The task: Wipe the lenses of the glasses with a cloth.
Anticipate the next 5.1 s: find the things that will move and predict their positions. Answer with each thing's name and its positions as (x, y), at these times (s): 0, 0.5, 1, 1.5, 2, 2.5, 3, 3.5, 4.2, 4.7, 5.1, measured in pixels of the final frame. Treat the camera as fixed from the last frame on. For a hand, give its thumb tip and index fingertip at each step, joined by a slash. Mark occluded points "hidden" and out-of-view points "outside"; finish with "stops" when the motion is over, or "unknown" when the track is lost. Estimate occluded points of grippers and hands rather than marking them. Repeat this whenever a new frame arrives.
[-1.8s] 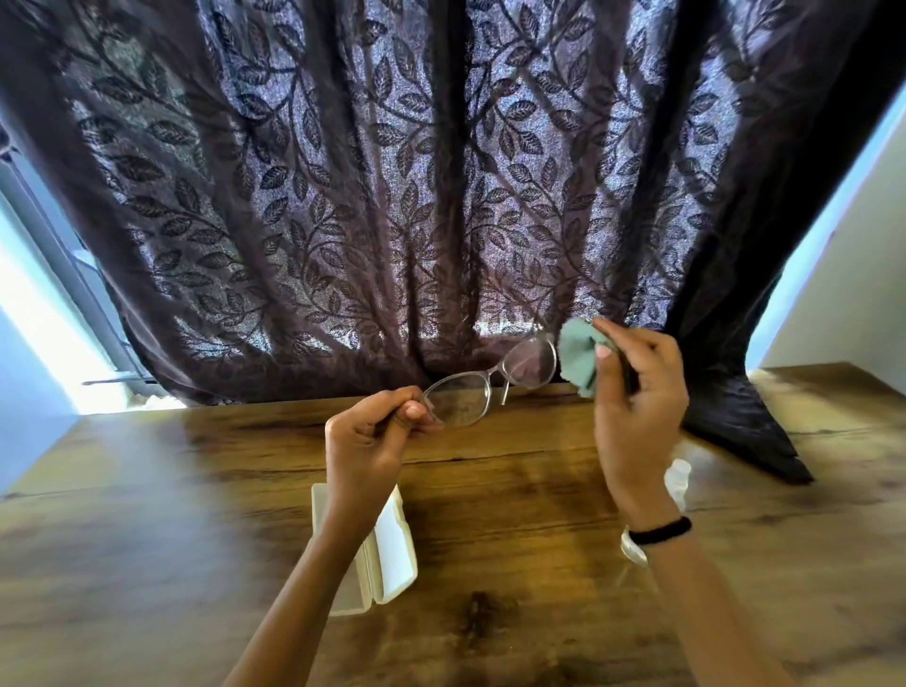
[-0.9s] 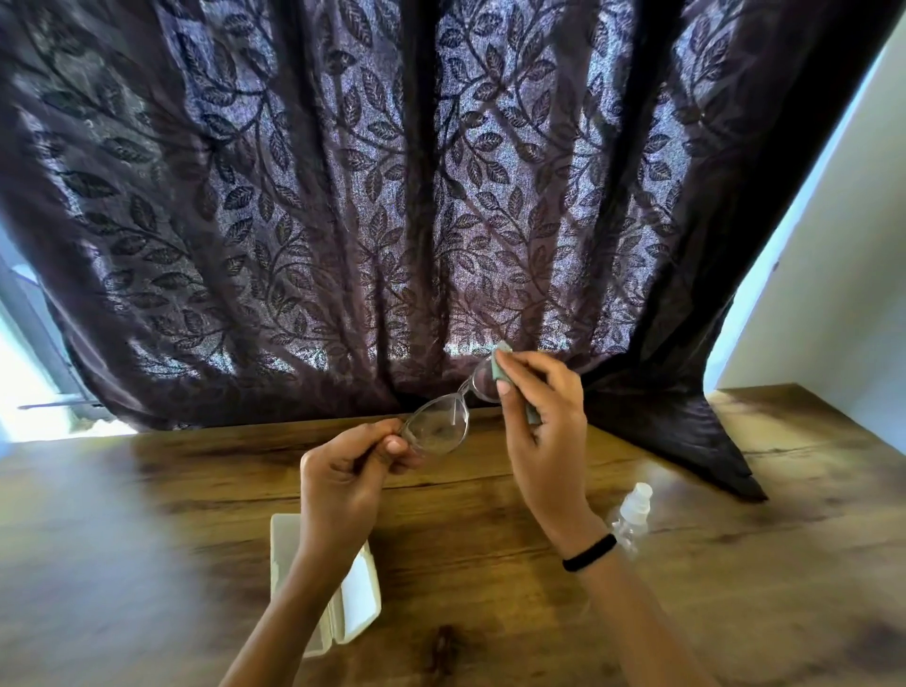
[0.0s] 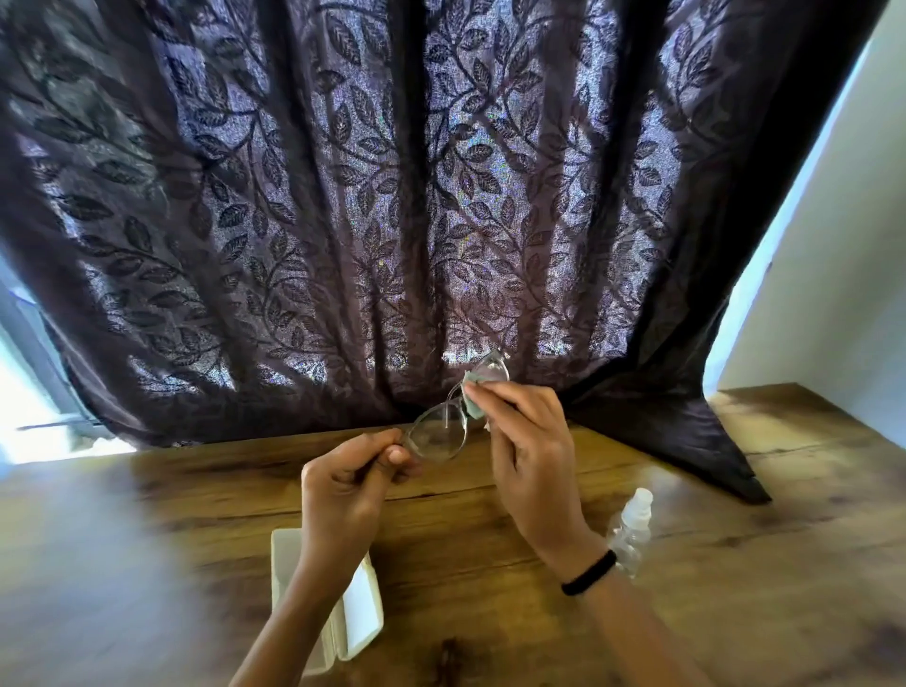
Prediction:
clear-framed eyeglasses: (459, 399) (458, 401) (457, 389) (459, 400) (434, 417) (421, 441) (412, 453) (403, 440) (420, 460) (414, 457) (382, 423)
green cleaning cloth: (478, 394) (485, 387) (435, 432) (435, 419) (471, 504) (536, 458) (488, 450) (491, 463) (502, 481) (493, 466) (504, 498)
left hand: (397, 444)/(413, 434) (397, 443)/(415, 431) (401, 440)/(412, 426) (404, 437)/(414, 423) (379, 449)/(399, 451) (346, 475)/(371, 486) (340, 489)/(364, 496) (333, 490)/(355, 491) (351, 496)/(364, 507) (359, 489)/(364, 496) (317, 477)/(333, 479)
right hand: (491, 408)/(475, 374) (497, 400)/(484, 365) (438, 459)/(417, 420) (455, 436)/(428, 402) (484, 498)/(454, 477) (547, 445)/(547, 437) (494, 421)/(484, 431) (484, 448)/(488, 440) (494, 466)/(500, 462) (485, 451)/(493, 449) (497, 480)/(504, 477)

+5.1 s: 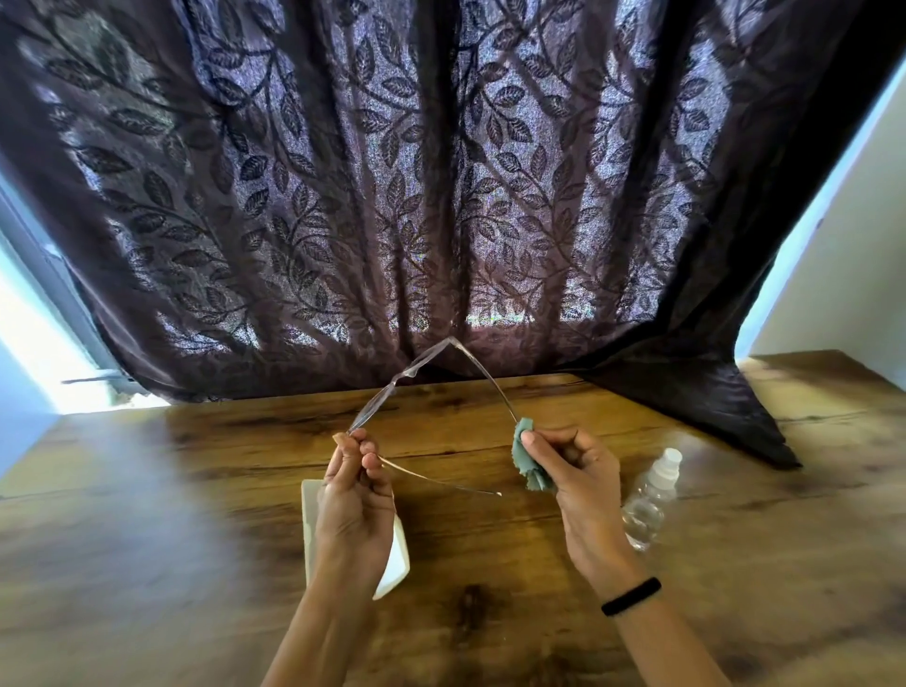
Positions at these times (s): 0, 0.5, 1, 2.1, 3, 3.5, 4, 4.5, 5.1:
clear-framed eyeglasses: (408, 380) (433, 389) (459, 391) (440, 379) (389, 381) (381, 391) (387, 394) (405, 397) (448, 430)
green cleaning cloth: (529, 455) (541, 441) (445, 453) (461, 475) (469, 475) (521, 483) stops
left hand: (345, 431)/(360, 433) (390, 434)/(410, 432) (433, 440)/(455, 440) (410, 427)/(422, 426) (355, 419)/(370, 422) (338, 429)/(352, 432) (343, 434)/(359, 435) (361, 438)/(375, 440) (378, 445)/(402, 467)
right hand: (522, 438)/(529, 434) (532, 427)/(546, 416) (438, 464)/(449, 461) (465, 479)/(479, 490) (483, 484)/(488, 482) (527, 456)/(518, 451) (516, 461)/(519, 462) (507, 422)/(505, 395) (526, 415)/(519, 400)

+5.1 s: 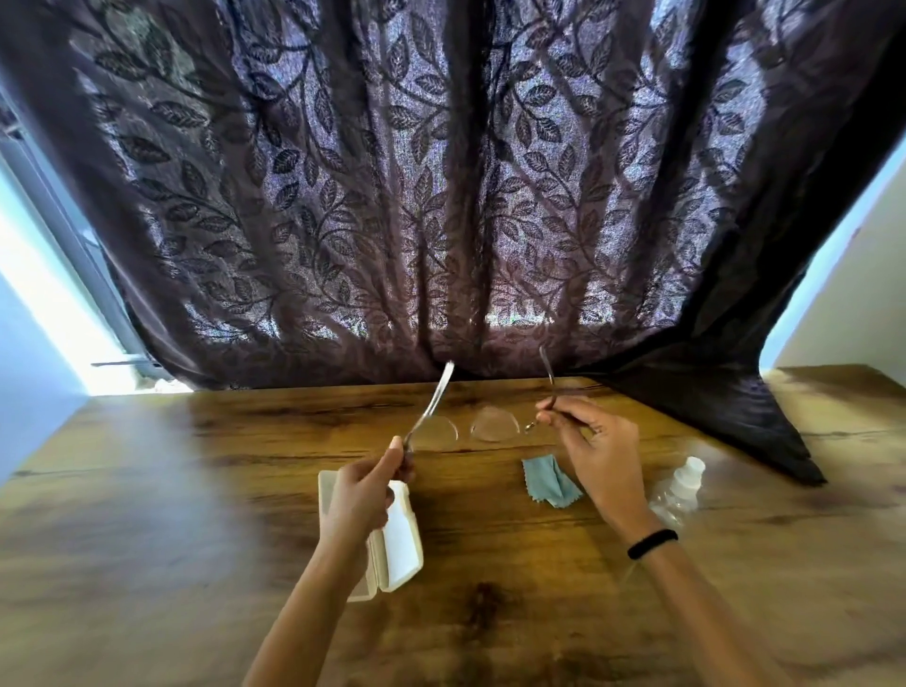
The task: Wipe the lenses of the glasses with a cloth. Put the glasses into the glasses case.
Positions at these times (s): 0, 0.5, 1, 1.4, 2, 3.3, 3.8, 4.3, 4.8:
clear-framed eyeglasses: (466, 428) (472, 443) (479, 451) (471, 452) (484, 456) (463, 442) (456, 449) (441, 459) (390, 477)
left hand: (397, 439)/(419, 462) (418, 442)/(411, 413) (430, 439)/(433, 424) (413, 434)/(412, 418) (435, 447)/(436, 426) (484, 467)/(481, 465) (460, 463)/(469, 473) (417, 466)/(418, 466) (369, 463)/(372, 464)
right hand: (545, 416)/(539, 401) (544, 417)/(539, 402) (519, 447)/(500, 443) (533, 433)/(525, 416) (551, 457)/(551, 443) (483, 504)/(487, 464) (497, 481)/(497, 464) (478, 509)/(480, 481) (428, 524)/(443, 508)

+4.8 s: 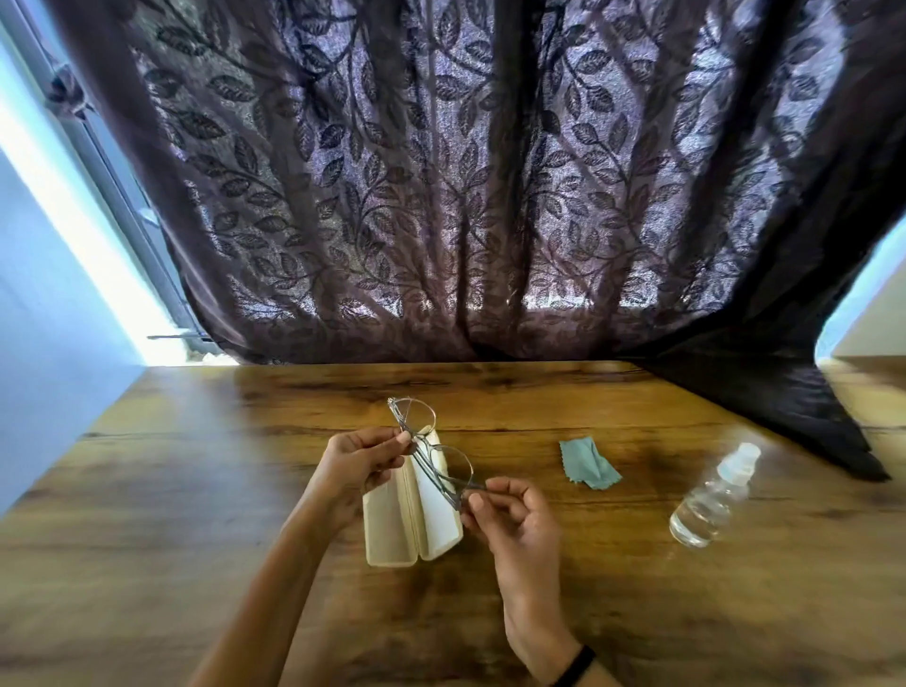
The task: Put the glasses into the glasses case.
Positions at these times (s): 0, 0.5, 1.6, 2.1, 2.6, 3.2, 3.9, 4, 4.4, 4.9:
clear-framed eyeglasses: (432, 450) (423, 476) (437, 482) (438, 484) (434, 487) (433, 487) (426, 492) (427, 492) (411, 493) (408, 497)
left hand: (411, 437)/(414, 438) (409, 466)/(409, 471) (419, 464)/(410, 445) (409, 453)/(414, 443) (405, 438)/(404, 434) (412, 436)/(405, 427) (413, 435)/(416, 434) (407, 432)/(414, 437) (402, 426)/(412, 428) (425, 404)/(426, 408)
right hand: (469, 497)/(484, 483) (452, 512)/(459, 502) (457, 523)/(452, 511) (461, 524)/(451, 510) (458, 520)/(456, 508) (454, 524)/(456, 517) (438, 538)/(447, 526) (439, 538)/(450, 528) (494, 504)/(503, 490) (589, 455)/(590, 445)

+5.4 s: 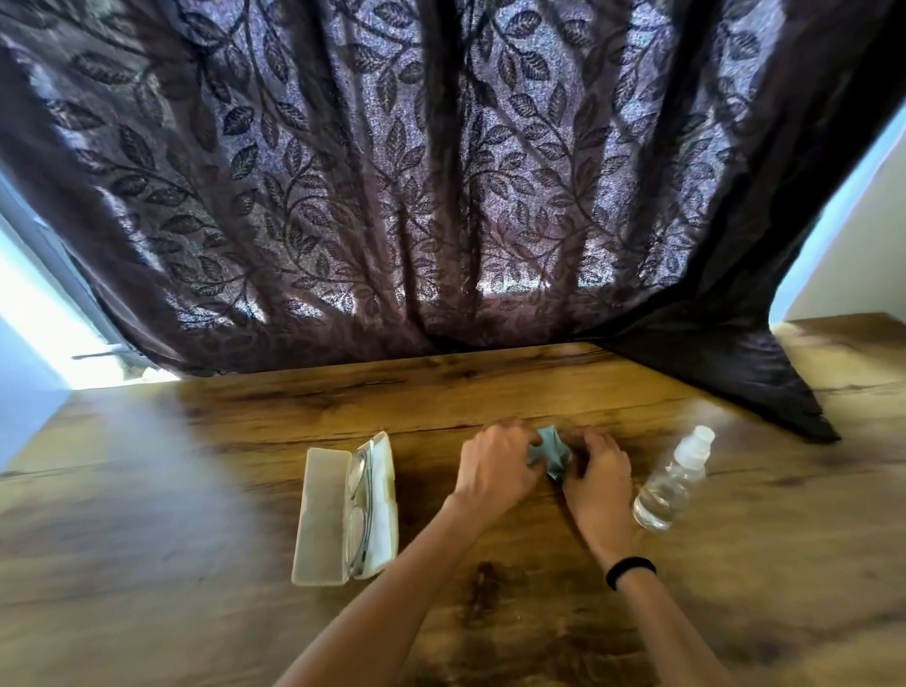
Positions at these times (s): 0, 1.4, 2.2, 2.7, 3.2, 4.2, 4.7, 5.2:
green cleaning cloth: (551, 452) (508, 476) (465, 466) (343, 498) (362, 502) (376, 491) stops
translucent white glasses case: (347, 510) (347, 510) (347, 510) (347, 510) (355, 508) (362, 481) stops
left hand: (546, 454)/(536, 432) (476, 456)/(463, 433) (430, 466)/(433, 459) (335, 541)/(338, 527) (361, 534)/(360, 521) (332, 526)/(335, 511) (322, 522)/(295, 527) (318, 521)/(299, 470)
right hand: (574, 462)/(571, 432) (548, 451)/(543, 441) (492, 424)/(494, 415) (327, 446)/(331, 428) (342, 459)/(339, 447) (397, 448)/(403, 440) (398, 432)/(406, 434) (407, 404)/(402, 403)

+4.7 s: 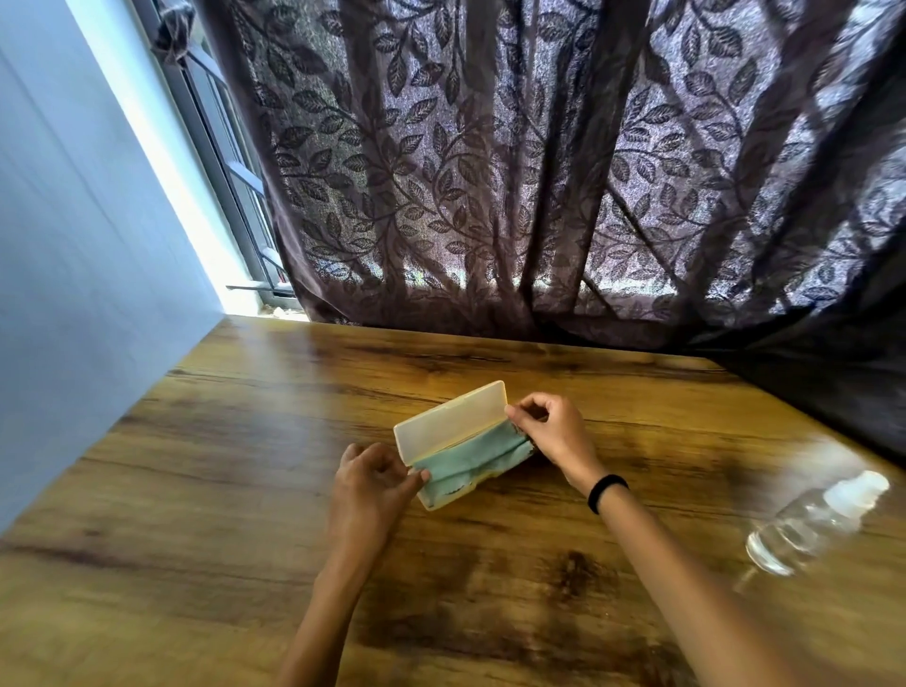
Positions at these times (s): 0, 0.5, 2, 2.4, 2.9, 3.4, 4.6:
translucent white glasses case: (466, 445) (469, 446) (478, 463) (477, 464) (471, 465) (474, 450) (477, 450)
left hand: (427, 472)/(405, 470) (422, 470)/(410, 421) (425, 481)/(432, 458) (433, 492)/(438, 467) (449, 503)/(447, 470) (494, 500)/(471, 447) (515, 464)/(492, 407)
right hand: (504, 407)/(510, 411) (519, 382)/(511, 380) (521, 436)/(517, 429) (519, 449)/(515, 433) (514, 438)/(522, 416) (481, 389)/(481, 387) (534, 385)/(529, 380)

